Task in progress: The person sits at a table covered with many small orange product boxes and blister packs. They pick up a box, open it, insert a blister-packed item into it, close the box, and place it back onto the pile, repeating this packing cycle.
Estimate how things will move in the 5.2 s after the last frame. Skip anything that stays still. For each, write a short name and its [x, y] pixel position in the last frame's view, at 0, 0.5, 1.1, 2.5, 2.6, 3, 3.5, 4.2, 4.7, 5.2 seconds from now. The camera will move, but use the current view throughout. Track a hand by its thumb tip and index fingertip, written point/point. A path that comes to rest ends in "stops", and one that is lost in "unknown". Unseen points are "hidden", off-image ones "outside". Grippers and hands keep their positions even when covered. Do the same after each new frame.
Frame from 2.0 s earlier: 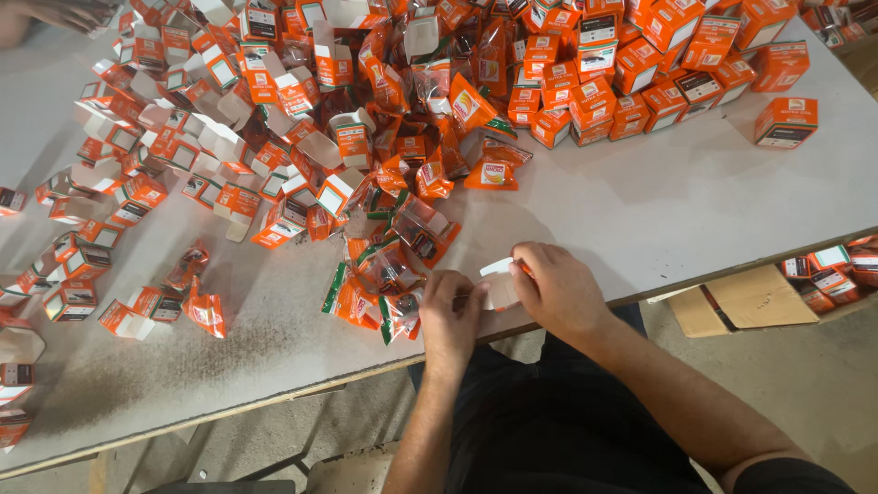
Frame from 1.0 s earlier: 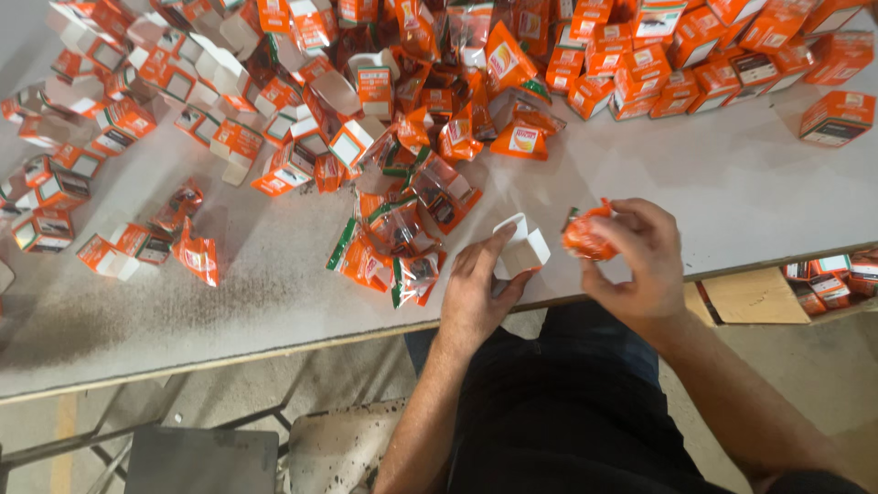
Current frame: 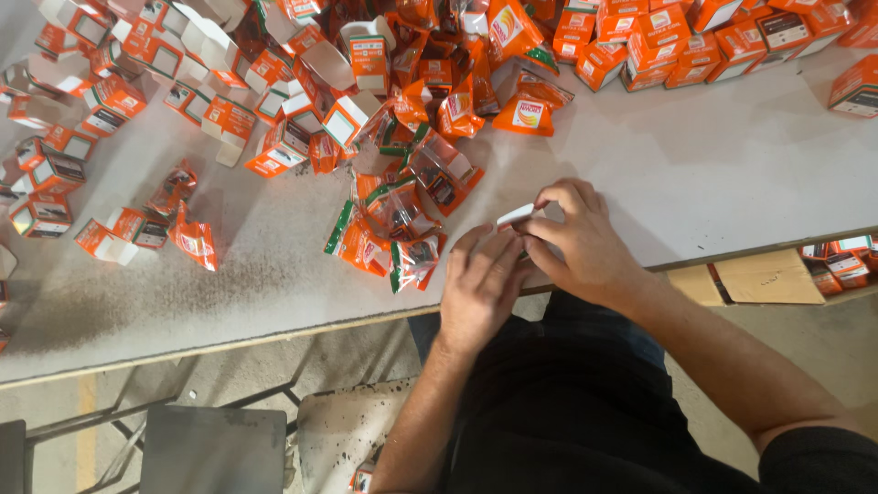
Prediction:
small orange product box: [517, 242] [519, 238] [525, 247] [749, 95] stops
small orange product box: [351, 119] [351, 119] [351, 119] [500, 238] [500, 246] [510, 249] [509, 236] [511, 236] [519, 240] [519, 237]
orange and clear plastic packet: [443, 170] [443, 170] [443, 170] hidden hidden [546, 250] [552, 235] [533, 236] [522, 246] [517, 243]
left hand: [523, 267]/[513, 236] [527, 265]/[516, 248] [529, 271]/[511, 243] [507, 257]/[487, 221] [505, 263]/[489, 222] [521, 278]/[493, 230] [512, 259]/[482, 240] [524, 265]/[502, 220] [534, 267]/[509, 229] [524, 265]/[508, 229]
right hand: [529, 244]/[523, 225] [540, 247]/[537, 225] [536, 267]/[527, 244] [530, 285]/[539, 262] [537, 268]/[539, 252] [520, 258]/[539, 216] [530, 231]/[538, 215] [535, 270]/[525, 238] [536, 253]/[517, 229] [531, 255]/[527, 229]

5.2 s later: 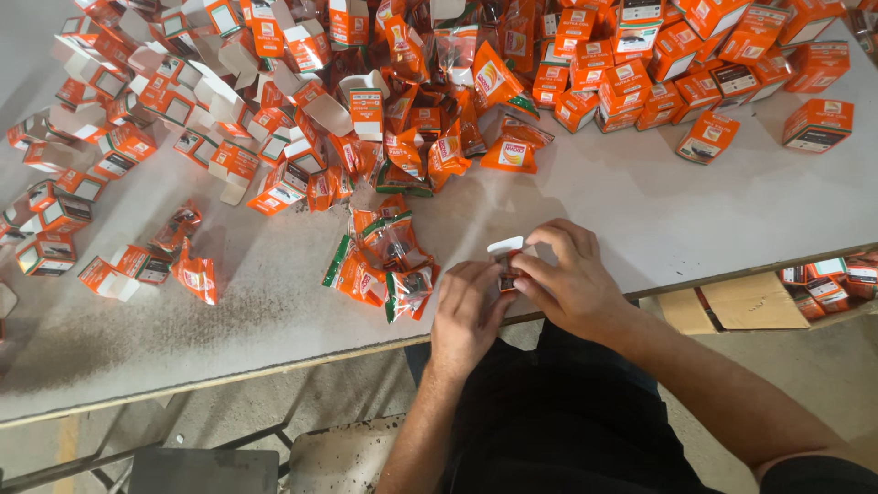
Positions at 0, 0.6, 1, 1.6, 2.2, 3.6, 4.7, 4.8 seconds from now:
small orange product box: [508, 269] [507, 269] [516, 278] [514, 276] [519, 285] [660, 140] stops
small orange product box: [279, 189] [279, 189] [279, 189] [279, 189] [279, 189] [482, 262] [502, 276] [501, 273]
orange and clear plastic packet: [410, 290] [410, 290] [410, 290] [410, 290] [410, 290] [520, 276] [509, 284] [510, 283]
left hand: [515, 296]/[498, 262] [516, 294]/[503, 275] [511, 297]/[487, 280] [513, 300]/[508, 280] [506, 322]/[509, 296] [485, 313]/[488, 271] [511, 308]/[497, 258] [515, 306]/[504, 259]
right hand: [520, 286]/[516, 261] [522, 274]/[515, 254] [527, 297]/[515, 271] [528, 292]/[519, 272] [546, 298]/[527, 276] [508, 270]/[506, 236] [504, 287]/[510, 262] [517, 282]/[516, 260]

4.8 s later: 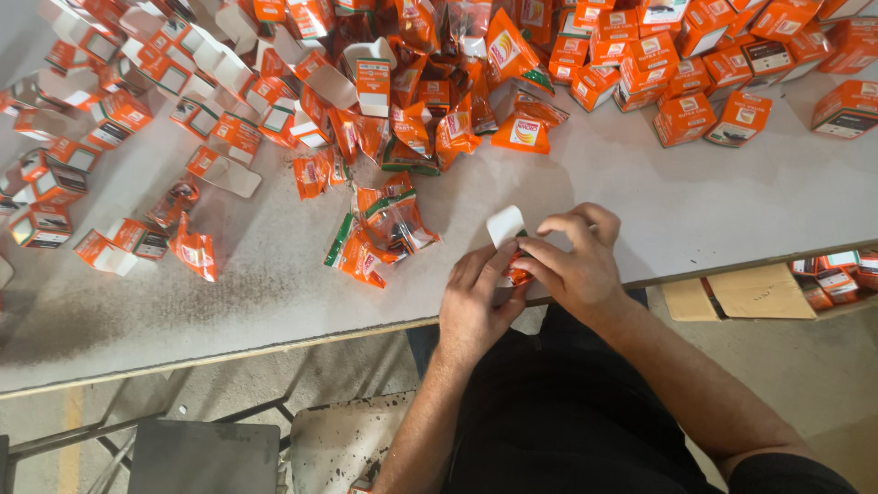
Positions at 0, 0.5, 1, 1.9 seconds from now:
small orange product box: [510, 257] [516, 262] [522, 248] [525, 271]
left hand: [521, 290]/[512, 242] [524, 292]/[506, 261] [522, 285]/[519, 255] [526, 296]/[514, 279]
right hand: [524, 265]/[524, 243] [521, 278]/[526, 260] [543, 283]/[534, 256] [535, 287]/[528, 268]

